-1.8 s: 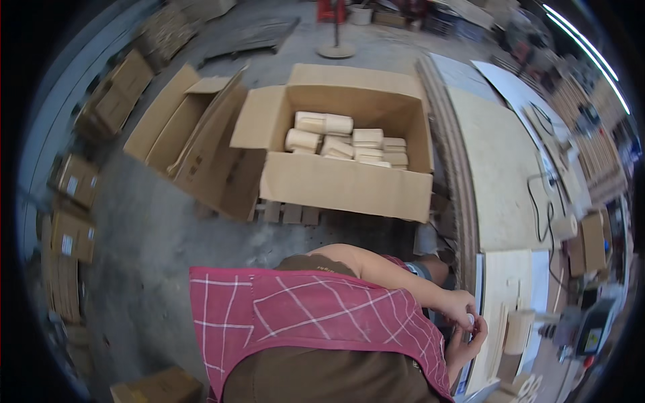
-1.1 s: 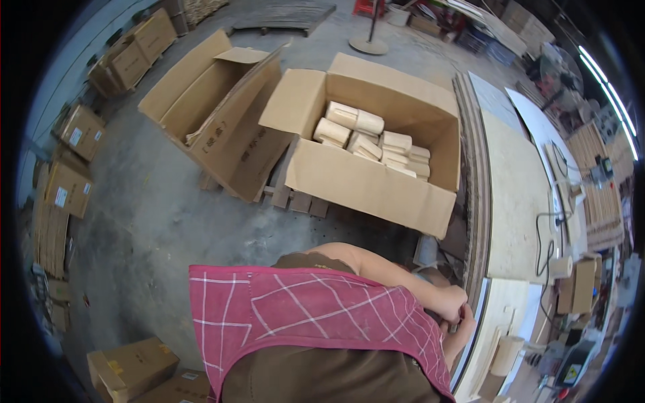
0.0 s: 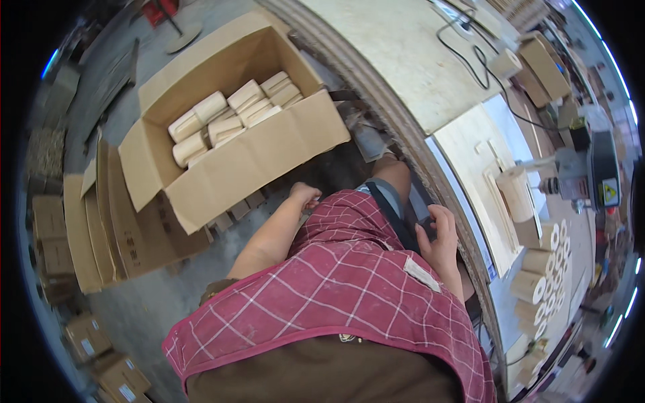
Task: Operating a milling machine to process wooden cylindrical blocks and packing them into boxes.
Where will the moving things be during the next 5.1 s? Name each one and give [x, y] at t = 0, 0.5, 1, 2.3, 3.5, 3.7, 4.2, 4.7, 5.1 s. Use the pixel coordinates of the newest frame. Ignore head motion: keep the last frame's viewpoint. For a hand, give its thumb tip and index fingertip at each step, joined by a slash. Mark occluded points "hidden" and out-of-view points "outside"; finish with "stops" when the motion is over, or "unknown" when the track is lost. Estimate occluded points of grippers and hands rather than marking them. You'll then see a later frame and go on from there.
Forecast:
grooved wooden cylinder block: [515, 194] [515, 194] [515, 194] [492, 227] [301, 98] [275, 107] [394, 156] [452, 193] [452, 160]
wooden jig with slotted metal guide: [522, 217] [522, 217] [522, 217] [504, 262] [462, 270] [462, 260] [456, 253] [474, 277] [468, 272]
left hand: [321, 193]/[318, 194] [331, 174]/[328, 169] [457, 169]/[463, 157] [467, 233]/[489, 191] [268, 71]/[278, 74] [224, 88]/[240, 91] [361, 112]/[372, 130] [449, 151]/[455, 165] [442, 147]/[459, 154]
right hand: [421, 227]/[431, 207] [440, 243]/[453, 228] [498, 261]/[500, 263] [502, 276]/[515, 272] [490, 293]/[496, 285] [491, 281]/[498, 272] [487, 283]/[497, 272] [489, 308]/[500, 303] [487, 307]/[498, 301]

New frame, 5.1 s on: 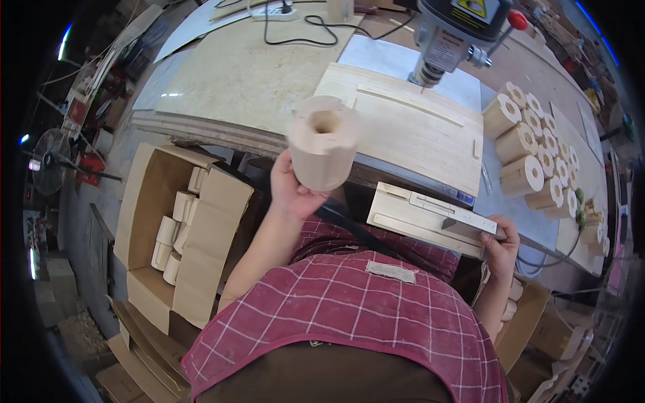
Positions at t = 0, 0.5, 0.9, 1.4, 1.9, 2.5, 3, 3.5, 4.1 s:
grooved wooden cylinder block: [322, 144] [296, 192] [269, 203] [260, 180] [194, 189] [152, 209] [161, 209] [184, 177] [188, 178]
wooden jig with slotted metal guide: [433, 220] [413, 226] [403, 232] [383, 234] [364, 237] [382, 225] [361, 217] [363, 215] [359, 221]
left hand: [296, 146]/[316, 137] [286, 153]/[338, 144] [258, 165]/[305, 133] [262, 171]/[251, 141] [192, 184]/[181, 179] [154, 211]/[151, 214] [163, 212]/[161, 216] [185, 180]/[187, 180] [227, 201]/[211, 191]
right hand: [481, 237]/[490, 223] [475, 237]/[483, 222] [475, 234]/[481, 220] [472, 228]/[478, 212] [471, 216]/[476, 199] [481, 212]/[485, 197] [472, 204]/[477, 185] [470, 210]/[473, 189] [465, 210]/[470, 198]

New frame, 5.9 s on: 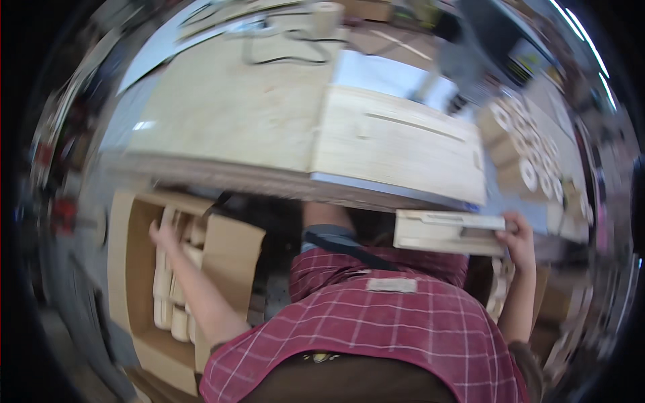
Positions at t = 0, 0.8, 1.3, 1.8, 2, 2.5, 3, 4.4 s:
wooden jig with slotted metal guide: [450, 232] [489, 183] [486, 180] [486, 180] [486, 180] [486, 180] [453, 175] [455, 176]
grooved wooden cylinder block: [518, 175] [518, 175] [510, 175] [503, 223] [468, 228] [437, 208] [410, 152] [411, 156]
left hand: [164, 219]/[155, 219] [325, 191]/[319, 174] [376, 191]/[373, 170] [481, 241]/[502, 194] [451, 250]/[463, 186] [419, 221]/[411, 164] [396, 163]/[381, 119] [395, 167]/[393, 126]
right hand: [497, 237]/[501, 222] [480, 189]/[485, 176] [499, 183]/[517, 172] [523, 218]/[510, 162] [483, 209]/[446, 181] [481, 187]/[463, 178] [481, 188]/[486, 176] [478, 184]/[481, 174]

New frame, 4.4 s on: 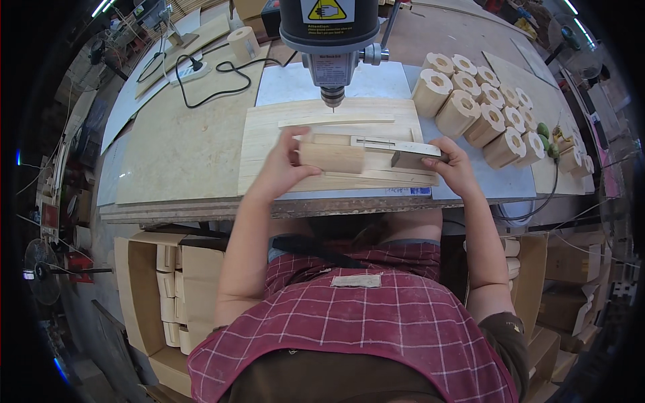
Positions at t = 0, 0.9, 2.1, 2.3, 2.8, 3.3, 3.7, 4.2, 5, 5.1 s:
wooden jig with slotted metal guide: [385, 161] [364, 138] [354, 133] [352, 132] [355, 130] [353, 128] [358, 131] [355, 132] [365, 131] [374, 129]
grooved wooden cylinder block: [332, 154] [330, 138] [324, 128] [322, 127] [323, 130] [319, 125] [327, 129] [325, 126] [332, 127] [340, 125]
drill press feed lever with red knob: [391, 20] [391, 20] [391, 20] [391, 20] outside [375, 50] [388, 75] [394, 92] [404, 8] [392, 14]
left hand: [318, 170]/[307, 131] [329, 159]/[295, 127] [333, 149]/[296, 119] [329, 148]/[292, 119] [325, 147]/[289, 119] [323, 147]/[288, 121] [331, 148]/[296, 118] [329, 147]/[293, 117] [333, 146]/[298, 118] [339, 146]/[308, 118]
right hand: [424, 162]/[426, 150] [389, 141]/[391, 122] [407, 99]/[419, 60] outside outside [397, 40]/[410, 50] [409, 90]/[409, 99] [390, 117]/[390, 109] outside/[415, 8] outside/[400, 5]

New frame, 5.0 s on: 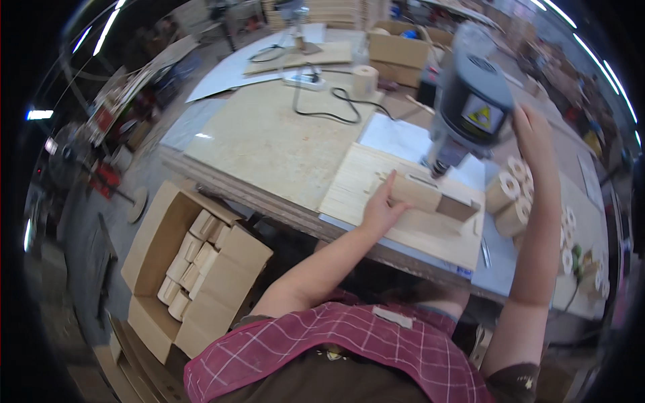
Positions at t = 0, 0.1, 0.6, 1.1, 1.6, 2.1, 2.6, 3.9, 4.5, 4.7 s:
wooden jig with slotted metal guide: [443, 205] [448, 205] [449, 206] [450, 206] [452, 207] [452, 208] [446, 224] [433, 251] [446, 206] [438, 200]
grooved wooden cylinder block: [416, 190] [422, 191] [421, 193] [425, 194] [426, 193] [425, 193] [418, 210] [402, 236] [420, 190] [412, 186]
drill press feed lever with red knob: [514, 123] [505, 125] [498, 159] [482, 179] [483, 178] [500, 130] [508, 121] stops
left hand: [410, 206]/[391, 170] [414, 208]/[398, 173] [413, 209]/[398, 174] [417, 210]/[400, 174] [418, 209]/[403, 173] [418, 209]/[402, 173] [400, 221]/[393, 181] [396, 251]/[383, 204] [413, 204]/[395, 174] [405, 199]/[387, 169]
right hand: [513, 102]/[517, 121] [508, 92]/[508, 115] [499, 143]/[501, 154] [468, 197]/[469, 194] [471, 194]/[474, 191] [512, 88]/[503, 97] [464, 229]/[470, 216] [450, 256]/[458, 246] [457, 211]/[469, 201] [450, 205]/[462, 193]

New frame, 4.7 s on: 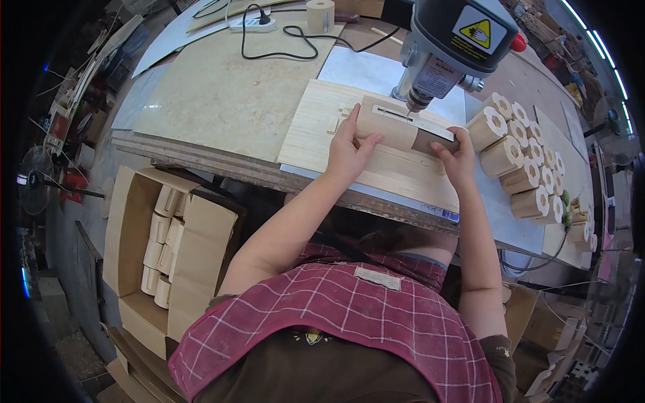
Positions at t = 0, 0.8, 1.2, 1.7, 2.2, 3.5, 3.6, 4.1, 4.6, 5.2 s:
wooden jig with slotted metal guide: [418, 139] [420, 142] [415, 142] [418, 141] [418, 142] [433, 145] [433, 145] [436, 148] [436, 147] [415, 226]
grooved wooden cylinder block: [387, 124] [386, 124] [383, 124] [384, 124] [384, 125] [404, 132] [404, 132] [404, 132] [405, 130] [350, 193]
drill press feed lever with red knob: [512, 48] [511, 50] [489, 96] [474, 115] [483, 112] [474, 115] [471, 116] [486, 106] [489, 63] [483, 60]
left hand: [381, 139]/[357, 107] [381, 145]/[355, 106] [378, 144]/[352, 106] [379, 143]/[354, 106] [379, 143]/[355, 107] [397, 150]/[373, 112] [396, 150]/[373, 112] [395, 150]/[372, 112] [395, 149]/[372, 110] [328, 204]/[321, 158]
right hand: [432, 145]/[446, 132] [511, 21]/[504, 38] [498, 87]/[497, 96] [458, 134]/[458, 134] [474, 127]/[476, 127] [457, 140]/[458, 136] [450, 139]/[453, 133] [484, 120]/[484, 113] [499, 51]/[493, 55] [454, 235]/[458, 220]

